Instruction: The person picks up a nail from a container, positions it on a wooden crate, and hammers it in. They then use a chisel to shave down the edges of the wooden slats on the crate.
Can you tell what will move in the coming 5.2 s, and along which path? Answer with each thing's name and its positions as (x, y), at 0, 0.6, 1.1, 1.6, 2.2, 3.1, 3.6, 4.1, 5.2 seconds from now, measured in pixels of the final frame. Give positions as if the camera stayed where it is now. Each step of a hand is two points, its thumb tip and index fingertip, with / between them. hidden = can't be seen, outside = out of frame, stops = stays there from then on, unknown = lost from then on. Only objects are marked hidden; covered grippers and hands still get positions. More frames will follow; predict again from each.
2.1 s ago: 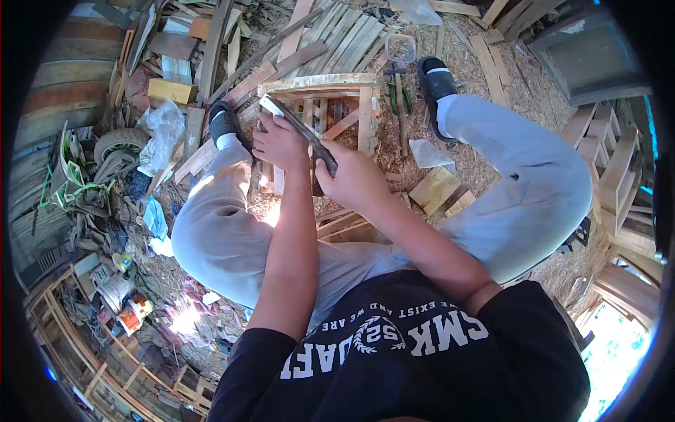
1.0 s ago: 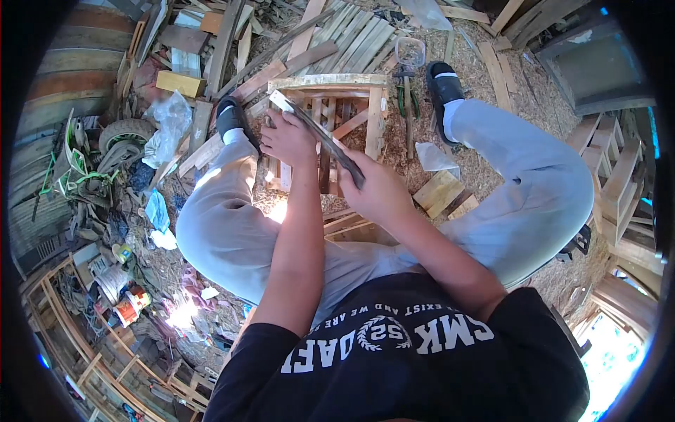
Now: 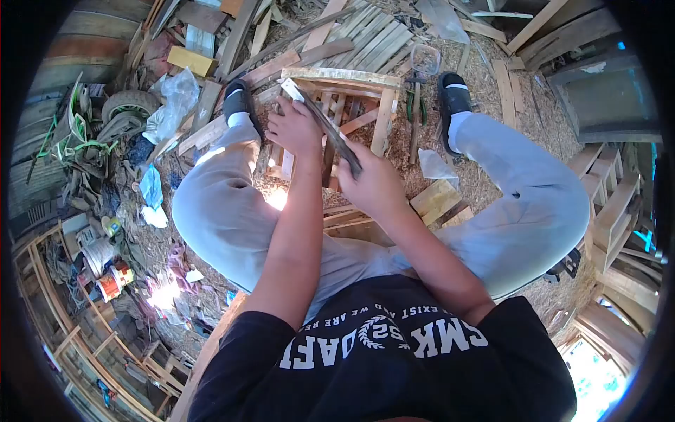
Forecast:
left hand: (295, 103)/(278, 100) (295, 103)/(278, 100) (296, 103)/(278, 100) (291, 102)/(275, 98) (294, 102)/(272, 99) (282, 103)/(263, 103) stops
right hand: (342, 163)/(347, 147) (338, 156)/(340, 142) (343, 163)/(346, 151) (342, 169)/(348, 151) (357, 158)/(361, 141) (345, 164)/(348, 144) (345, 165)/(349, 145) (340, 175)/(339, 142) (352, 160)/(354, 142)

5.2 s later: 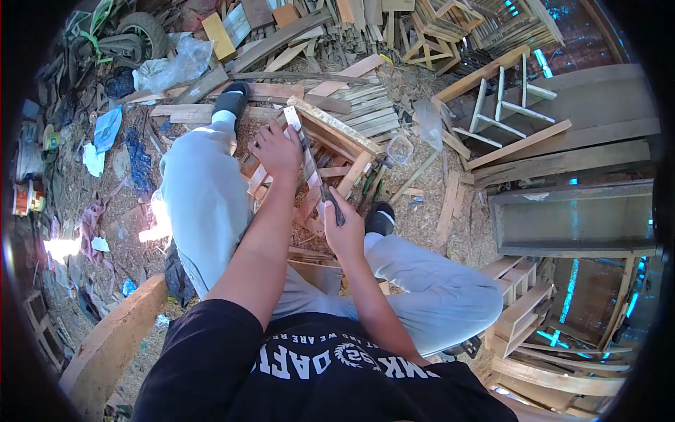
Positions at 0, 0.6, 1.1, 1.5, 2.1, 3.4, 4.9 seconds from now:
right hand: (328, 203)/(332, 190) (321, 207)/(336, 174) (322, 184)/(332, 174) (317, 185)/(328, 174) (321, 188)/(328, 176) (323, 179)/(326, 170) (323, 187)/(326, 179)

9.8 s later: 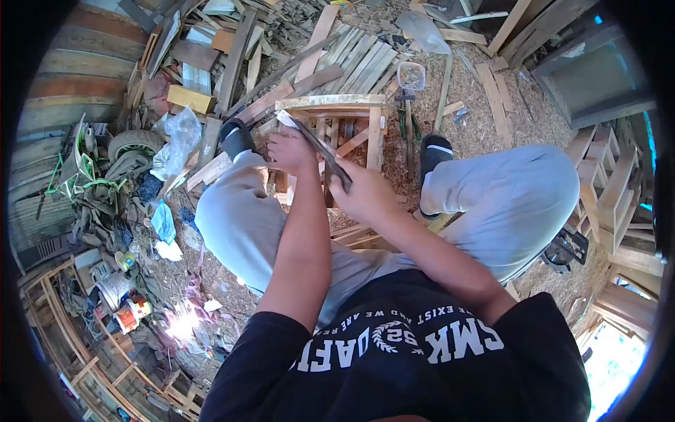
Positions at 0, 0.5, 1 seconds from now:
right hand: (336, 181)/(340, 173) (340, 181)/(344, 174) (329, 176)/(332, 161)

